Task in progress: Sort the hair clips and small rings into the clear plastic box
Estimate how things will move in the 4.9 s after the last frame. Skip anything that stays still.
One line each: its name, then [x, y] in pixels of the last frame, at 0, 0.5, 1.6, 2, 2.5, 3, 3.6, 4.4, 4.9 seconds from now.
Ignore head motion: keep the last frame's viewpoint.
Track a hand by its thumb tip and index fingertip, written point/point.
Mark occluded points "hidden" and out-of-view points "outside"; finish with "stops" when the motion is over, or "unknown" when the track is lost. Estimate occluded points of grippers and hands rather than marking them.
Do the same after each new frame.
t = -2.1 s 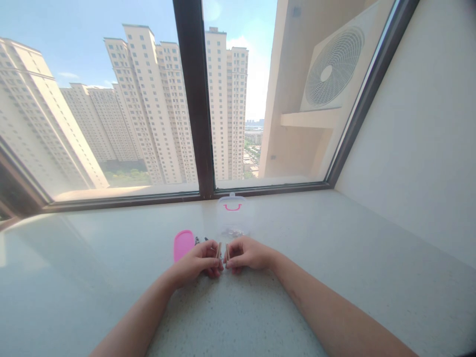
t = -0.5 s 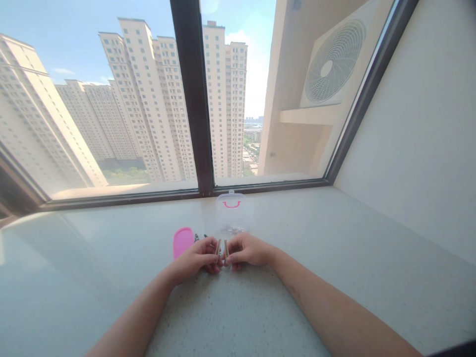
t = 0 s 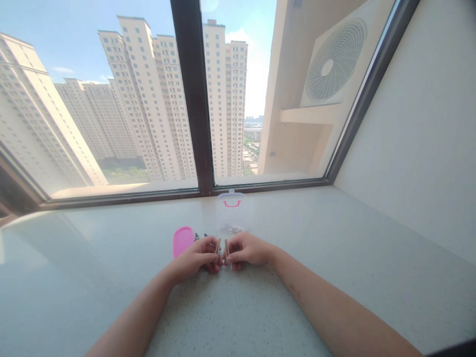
left hand: [222, 257]/[221, 253] [222, 258]/[221, 253] [223, 254]/[219, 256] [223, 254]/[222, 255] [224, 253]/[219, 259] [223, 251]/[220, 261] [220, 246]/[222, 255] [221, 252]/[222, 255] [222, 250]/[222, 255]
right hand: [227, 263]/[226, 262] [227, 263]/[228, 261] [226, 258]/[229, 255] [224, 258]/[230, 253] [226, 262]/[229, 256] [224, 253]/[225, 259] [225, 244]/[225, 256] [226, 254]/[226, 256] [226, 255]/[226, 256]

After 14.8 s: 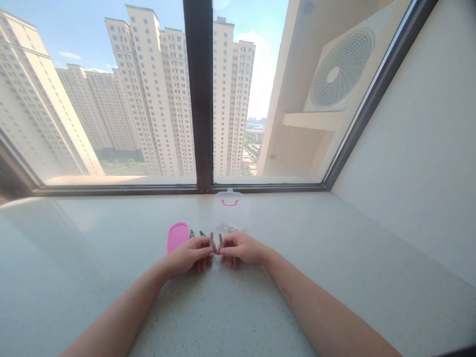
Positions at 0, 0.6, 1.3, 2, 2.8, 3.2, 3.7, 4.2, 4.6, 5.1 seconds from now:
right hand: [219, 254]/[221, 256] [219, 254]/[221, 256] [220, 256]/[219, 255] [231, 254]/[221, 255] [224, 260]/[219, 256] [222, 261]/[220, 257] [220, 261]/[221, 256] [220, 263]/[225, 257] [220, 264]/[227, 257] [222, 261]/[221, 257]

